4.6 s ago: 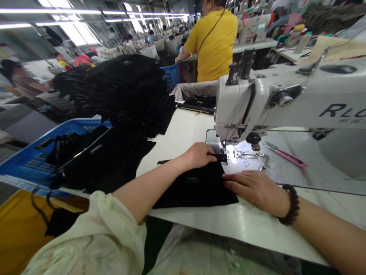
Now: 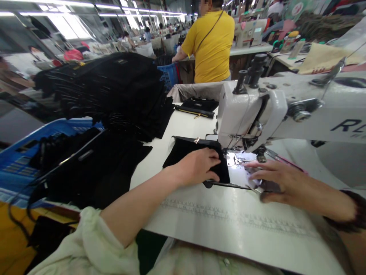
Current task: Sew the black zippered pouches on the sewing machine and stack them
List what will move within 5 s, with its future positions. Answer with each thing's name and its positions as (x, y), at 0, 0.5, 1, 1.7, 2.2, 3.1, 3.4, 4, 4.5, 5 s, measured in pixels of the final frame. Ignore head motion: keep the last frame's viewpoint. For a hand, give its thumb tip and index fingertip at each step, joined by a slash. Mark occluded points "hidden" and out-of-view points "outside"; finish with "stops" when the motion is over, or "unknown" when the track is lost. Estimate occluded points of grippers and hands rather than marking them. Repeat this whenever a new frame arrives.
black pouch with gold zipper: (196, 160) (196, 160) (196, 159) (197, 159) (197, 159) (197, 151) (197, 146) (196, 141) (193, 171) (207, 198)
left hand: (219, 172)/(220, 159) (213, 157)/(219, 159) (225, 173)/(227, 171) (226, 179)/(227, 177) (225, 180)/(224, 177) (219, 174)/(224, 171) (220, 167)/(222, 165) (222, 158)/(221, 158) (211, 165)/(217, 158) (215, 176)/(216, 165)
right hand: (254, 192)/(246, 180) (232, 169)/(237, 164) (229, 183)/(229, 185) (232, 189)/(230, 189) (239, 197)/(234, 191) (232, 187)/(228, 177) (230, 182)/(227, 169) (229, 183)/(226, 170) (232, 185)/(226, 174) (233, 193)/(227, 185)

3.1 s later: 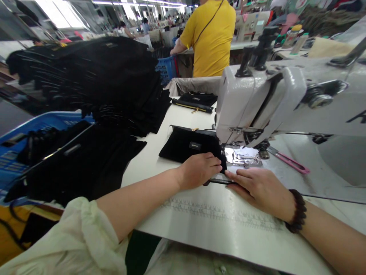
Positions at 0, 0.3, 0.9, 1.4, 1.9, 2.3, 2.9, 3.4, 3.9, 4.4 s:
black pouch with gold zipper: (193, 147) (194, 142) (192, 136) (189, 168) (203, 197) (206, 199) (209, 194) (204, 190) stops
left hand: (216, 171)/(222, 169) (217, 164)/(220, 162) (219, 154)/(218, 155) (209, 162)/(214, 155) (213, 173)/(214, 162) (214, 187)/(226, 177) (216, 191)/(226, 175) (216, 233)/(227, 223) (222, 240)/(230, 226) (228, 246)/(231, 231)
right hand: (230, 185)/(226, 175) (228, 180)/(225, 166) (227, 181)/(224, 167) (230, 183)/(224, 172) (231, 192)/(225, 183) (230, 196)/(231, 195) (234, 201)/(236, 202) (242, 250)/(234, 243) (245, 259)/(238, 258) (248, 255)/(243, 254)

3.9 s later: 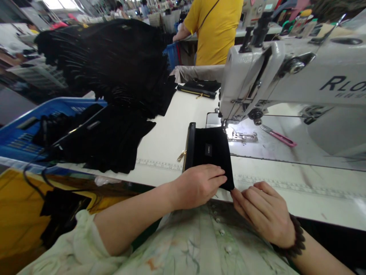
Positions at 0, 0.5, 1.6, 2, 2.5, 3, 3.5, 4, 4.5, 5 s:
black pouch with gold zipper: (209, 157) (208, 155) (206, 136) (206, 129) (206, 120) (206, 115) (205, 114) (199, 147) (199, 149) (199, 145)
left hand: (221, 185)/(227, 179) (225, 186)/(227, 180) (218, 161)/(223, 159) (216, 152)/(222, 148) (216, 139)/(220, 138) (218, 132)/(219, 133) (218, 133)/(218, 134) (214, 157)/(217, 146) (227, 167)/(228, 148) (221, 169)/(225, 145)
right hand: (237, 198)/(232, 195) (239, 193)/(236, 190) (232, 163)/(227, 169) (229, 152)/(226, 154) (229, 146)/(225, 144) (228, 145)/(224, 144) (228, 146)/(224, 144) (234, 153)/(226, 151) (234, 156)/(229, 156) (238, 155)/(231, 154)

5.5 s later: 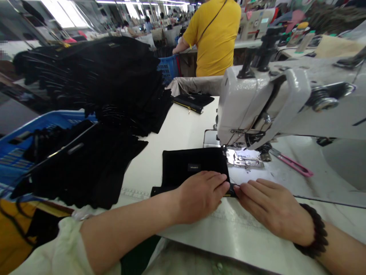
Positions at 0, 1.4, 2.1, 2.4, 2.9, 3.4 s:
black pouch with gold zipper: (193, 172) (194, 155) (194, 151) (195, 147) (195, 144) (196, 143)
left hand: (223, 199)/(228, 184) (217, 173)/(223, 166) (215, 171)/(217, 170) (216, 165)/(217, 165) (217, 162)/(218, 160) (217, 160)/(218, 159)

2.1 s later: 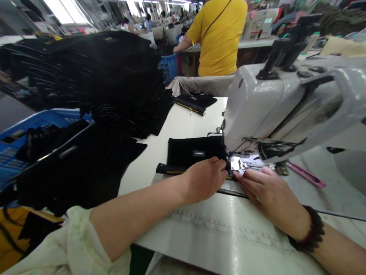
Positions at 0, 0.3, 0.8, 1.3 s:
black pouch with gold zipper: (197, 157) (197, 152) (198, 148) (198, 147)
left hand: (220, 179)/(221, 177) (220, 173)/(221, 172) (221, 168)/(222, 166) (222, 166)/(222, 165)
right hand: (241, 181)/(235, 179) (242, 175)/(233, 170) (243, 174)/(231, 164) (243, 174)/(231, 164)

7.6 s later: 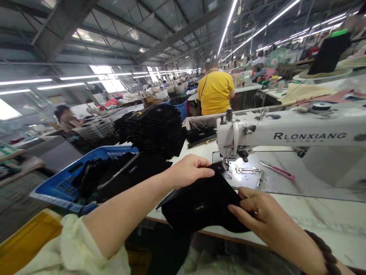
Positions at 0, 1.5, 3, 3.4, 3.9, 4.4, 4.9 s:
black pouch with gold zipper: (201, 203) (204, 190) (203, 190) (209, 176) stops
left hand: (217, 175)/(214, 178) (221, 172)/(222, 174) (215, 166)/(215, 167) (223, 160)/(223, 160) (224, 161)/(225, 162) stops
right hand: (227, 205)/(249, 227) (233, 195)/(230, 194) (232, 186)/(227, 188) (235, 179)/(230, 181) (237, 184)/(232, 186) stops

